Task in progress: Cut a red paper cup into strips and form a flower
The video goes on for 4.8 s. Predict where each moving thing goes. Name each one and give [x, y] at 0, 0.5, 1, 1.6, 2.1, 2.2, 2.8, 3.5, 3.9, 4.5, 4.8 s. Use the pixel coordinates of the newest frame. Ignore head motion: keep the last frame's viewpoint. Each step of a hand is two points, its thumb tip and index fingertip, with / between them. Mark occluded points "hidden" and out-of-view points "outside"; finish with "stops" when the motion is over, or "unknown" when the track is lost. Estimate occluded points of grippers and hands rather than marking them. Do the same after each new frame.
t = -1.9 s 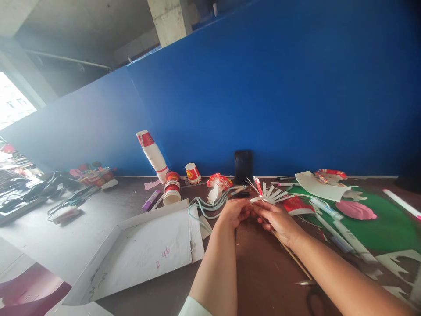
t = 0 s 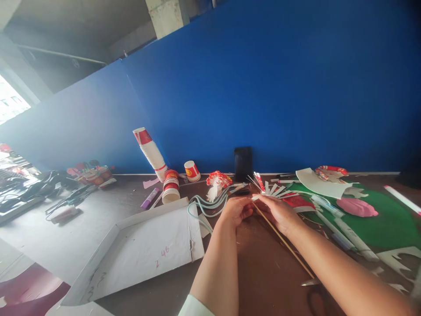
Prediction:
right hand: [256, 196]/[254, 195] [258, 198]/[255, 196] [258, 197]/[254, 194] [256, 196]/[254, 194] [255, 196]/[253, 199] [256, 196]/[253, 199] [255, 200]/[253, 196] [256, 200]/[254, 202] [257, 198]/[254, 199] [258, 200]/[253, 198] [258, 208]/[250, 199]

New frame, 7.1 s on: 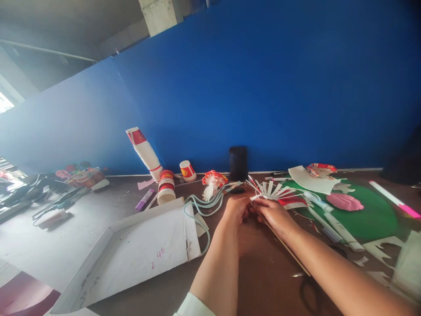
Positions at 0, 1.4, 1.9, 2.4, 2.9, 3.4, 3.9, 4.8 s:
right hand: [252, 206]/[248, 202] [252, 201]/[247, 196] stops

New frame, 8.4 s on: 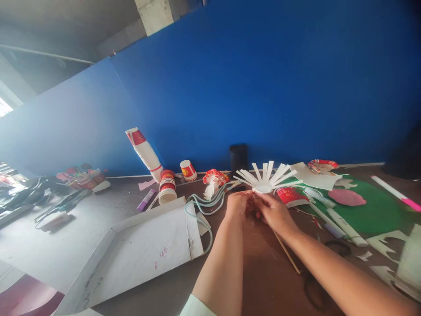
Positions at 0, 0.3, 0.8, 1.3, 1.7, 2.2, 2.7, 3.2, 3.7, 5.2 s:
paper cup cut into radiating strips: [263, 183] [262, 183] [260, 181] [261, 183] [260, 183] [260, 182] [257, 182] [255, 184] [254, 184] [265, 180]
right hand: [253, 198]/[249, 192] [253, 199]/[249, 196] [254, 198]/[250, 196] [253, 198]/[250, 197] [253, 199]/[250, 199] [253, 200]/[251, 198] [253, 200]/[251, 201] [253, 201]/[250, 198] [252, 201]/[250, 198] [246, 183]/[249, 185]

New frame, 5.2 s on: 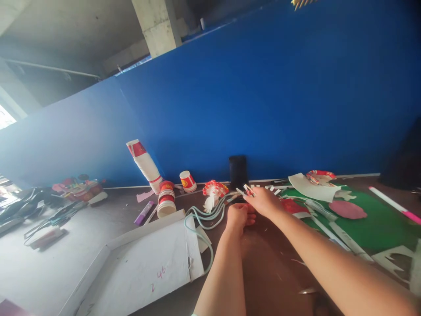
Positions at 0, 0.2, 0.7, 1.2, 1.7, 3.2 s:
paper cup cut into radiating strips: [264, 191] [261, 191] [258, 194] [259, 195] [264, 198] [266, 201]
thin wooden stick: hidden hidden hidden [288, 239] [278, 246] [279, 250]
left hand: [249, 205]/[251, 206] [241, 197]/[247, 204] [246, 196]/[247, 204] [246, 207]/[248, 206] stops
right hand: [246, 195]/[249, 197] [247, 198]/[249, 202] [250, 205]/[251, 209] [253, 205]/[253, 211] [250, 212]/[248, 209] [251, 213]/[249, 209]

